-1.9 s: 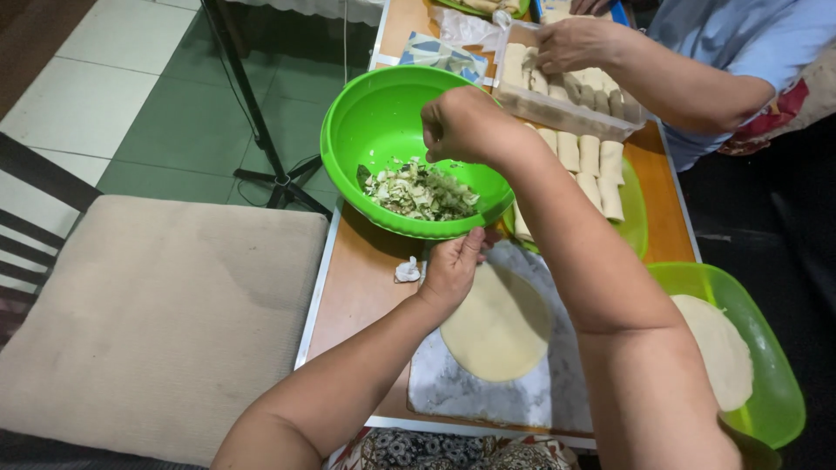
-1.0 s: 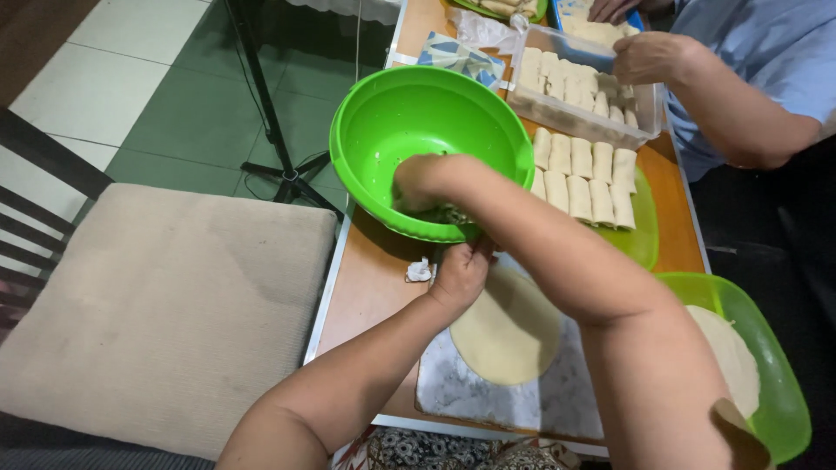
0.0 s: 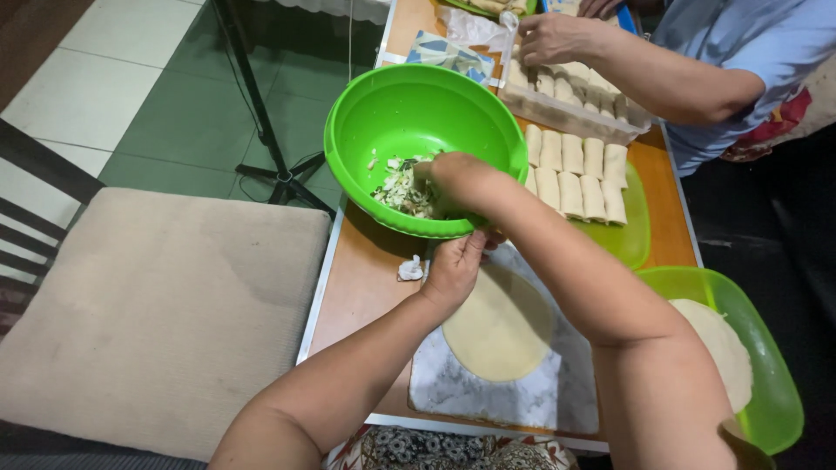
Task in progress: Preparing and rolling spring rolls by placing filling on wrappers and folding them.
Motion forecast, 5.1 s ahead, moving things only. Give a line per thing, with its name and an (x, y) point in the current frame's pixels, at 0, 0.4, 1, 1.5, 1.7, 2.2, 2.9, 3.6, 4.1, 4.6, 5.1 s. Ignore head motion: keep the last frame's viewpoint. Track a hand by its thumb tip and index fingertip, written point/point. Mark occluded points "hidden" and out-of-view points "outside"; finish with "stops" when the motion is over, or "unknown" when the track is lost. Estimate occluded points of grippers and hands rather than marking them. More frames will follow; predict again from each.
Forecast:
pinch of chopped vegetable filling: hidden (448, 142) (500, 175) (509, 324) (507, 336) (520, 335) (516, 335) (513, 333) (516, 335) stops
left hand: (481, 230)/(499, 239) (482, 231)/(500, 244) (479, 230)/(495, 237) (500, 253)/(512, 230) (499, 263)/(506, 248) (503, 337)/(505, 318) (507, 353)/(502, 319) (496, 345)/(500, 318) (497, 332)/(498, 320) (498, 344)/(503, 321) (510, 347)/(507, 323)
right hand: (440, 216)/(420, 188) (445, 155)/(431, 139) (491, 172)/(481, 158) (505, 338)/(494, 317) (503, 344)/(496, 328) (517, 345)/(521, 320) (519, 332)/(527, 324) (526, 324)/(527, 318) (524, 325)/(519, 314) (528, 328)/(528, 318) (542, 321)/(541, 314)

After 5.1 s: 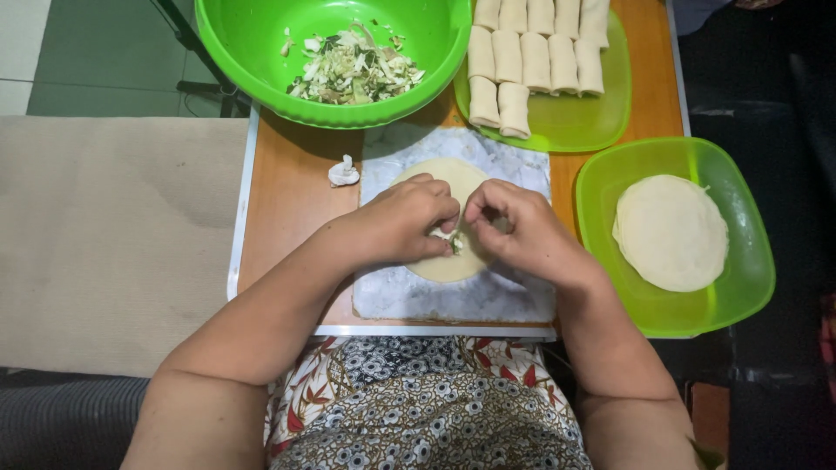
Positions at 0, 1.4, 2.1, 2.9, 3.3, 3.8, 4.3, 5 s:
round spring roll wrapper: (457, 219) (449, 219) (453, 215) (451, 203) stops
pinch of chopped vegetable filling: (451, 240) (441, 235) (441, 235) (429, 235) hidden hidden hidden hidden
left hand: (446, 255)/(442, 230) (425, 170)/(428, 160) (431, 217)/(441, 197) (433, 227)/(439, 225) (433, 235)/(433, 226) (426, 224)/(437, 216) (432, 223)/(444, 221) (455, 269)/(478, 240)
right hand: (477, 225)/(475, 217) (493, 183)/(498, 178) (448, 270)/(450, 256) (446, 251)/(449, 246) (459, 217)/(460, 211) (453, 223)/(453, 218) (456, 223)/(453, 217) (486, 233)/(485, 219)

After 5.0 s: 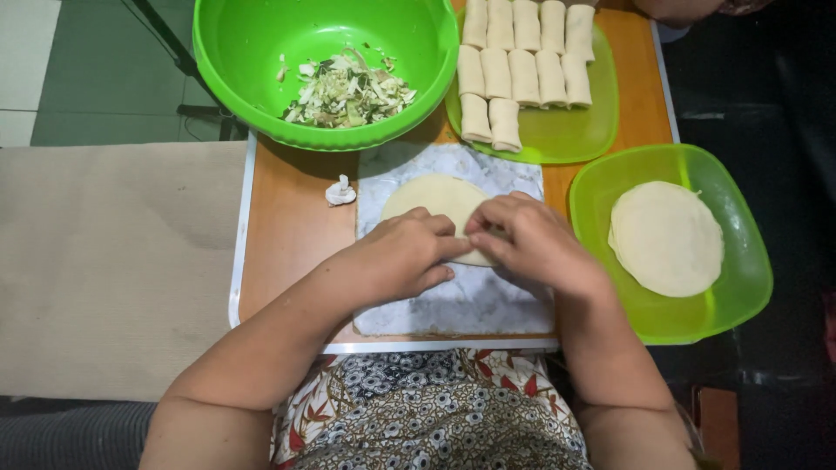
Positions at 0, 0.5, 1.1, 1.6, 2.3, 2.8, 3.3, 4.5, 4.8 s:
round spring roll wrapper: (440, 210) (439, 208) (447, 211) (442, 208) (439, 221) (442, 219) (438, 216) (431, 215) (424, 218)
left hand: (448, 278)/(469, 247) (449, 281)/(462, 254) (448, 288)/(463, 262) (453, 303)/(465, 261) (443, 225)/(467, 200) (431, 212)/(457, 181) (424, 204)/(449, 180) (420, 220)/(430, 204) (403, 196)/(410, 183)
right hand: (476, 241)/(475, 227) (490, 280)/(480, 251) (492, 275)/(482, 247) (488, 261)/(485, 251) (470, 253)/(472, 247) (456, 277)/(454, 271) (448, 268)/(426, 250) (428, 278)/(413, 258) (426, 274)/(407, 256)

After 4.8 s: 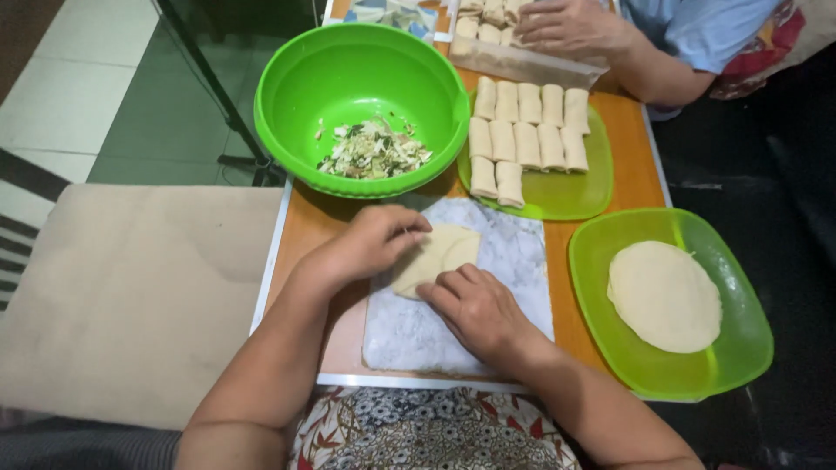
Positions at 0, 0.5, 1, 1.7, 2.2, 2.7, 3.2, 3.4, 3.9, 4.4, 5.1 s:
round spring roll wrapper: (438, 258) (435, 254) (435, 254) (443, 257) (447, 260) (449, 259) (455, 260) (456, 260) (454, 262) (458, 260) (456, 268)
left hand: (420, 238)/(426, 228) (391, 312)/(384, 305) (407, 286)/(397, 274) (419, 278)/(412, 256) (437, 297)/(448, 276) (442, 307)/(455, 283) (442, 306)/(457, 284) (437, 289)/(448, 271) (434, 315)/(441, 292) (438, 318)/(447, 302) (433, 284)/(440, 260)
right hand: (438, 310)/(421, 292) (434, 300)/(420, 280) (432, 299)/(421, 278) (444, 298)/(435, 249) (461, 281)/(452, 236) (462, 279)/(449, 235) (462, 285)/(442, 244) (460, 282)/(443, 246) (464, 282)/(452, 256) (459, 297)/(448, 278) (458, 298)/(452, 288)

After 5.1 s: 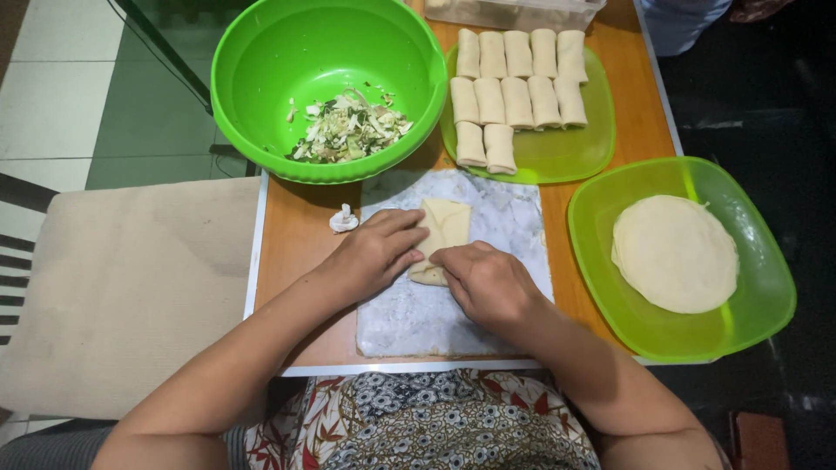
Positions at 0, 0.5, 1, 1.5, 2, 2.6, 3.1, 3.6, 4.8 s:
round spring roll wrapper: (440, 239) (445, 239) (443, 239) (443, 237) (444, 229) (447, 230) (447, 229) (451, 225) (445, 206)
left hand: (418, 258)/(424, 232) (423, 258)/(428, 232) (418, 282)/(421, 253) (425, 276)/(427, 255) (429, 243)/(436, 229) (434, 236)/(432, 230) (434, 229)/(431, 213) (437, 263)/(440, 233) (433, 222)/(439, 189)
right hand: (444, 271)/(437, 260) (445, 271)/(440, 264) (442, 286)/(437, 262) (453, 278)/(440, 254) (459, 244)/(445, 231) (464, 238)/(461, 222) (458, 233)/(459, 226) (458, 261)/(459, 233) (456, 223)/(454, 192)

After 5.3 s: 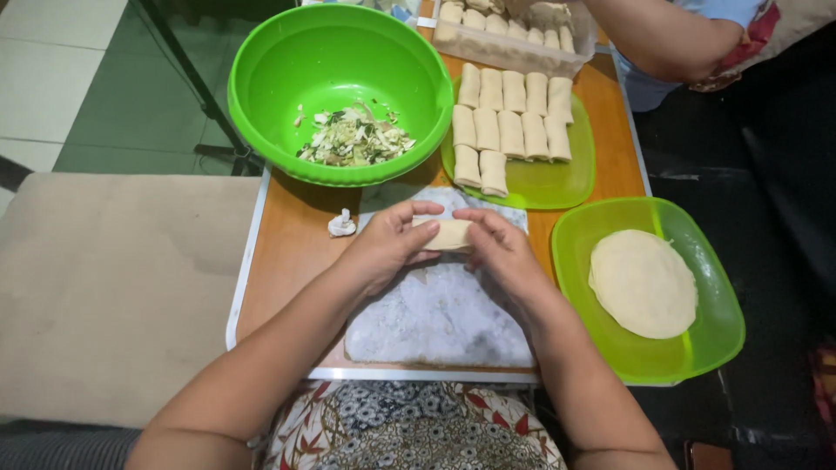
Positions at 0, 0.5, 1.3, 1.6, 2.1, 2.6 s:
left hand: (435, 225)/(443, 215) (426, 223)/(443, 221) (442, 244)/(448, 219) (445, 242)/(450, 218) (444, 245)/(446, 208) (440, 250)/(435, 203)
right hand: (472, 227)/(457, 220) (447, 264)/(453, 207) (464, 243)/(457, 226) (460, 248)/(456, 229) (460, 248)/(457, 220) (451, 255)/(449, 240)

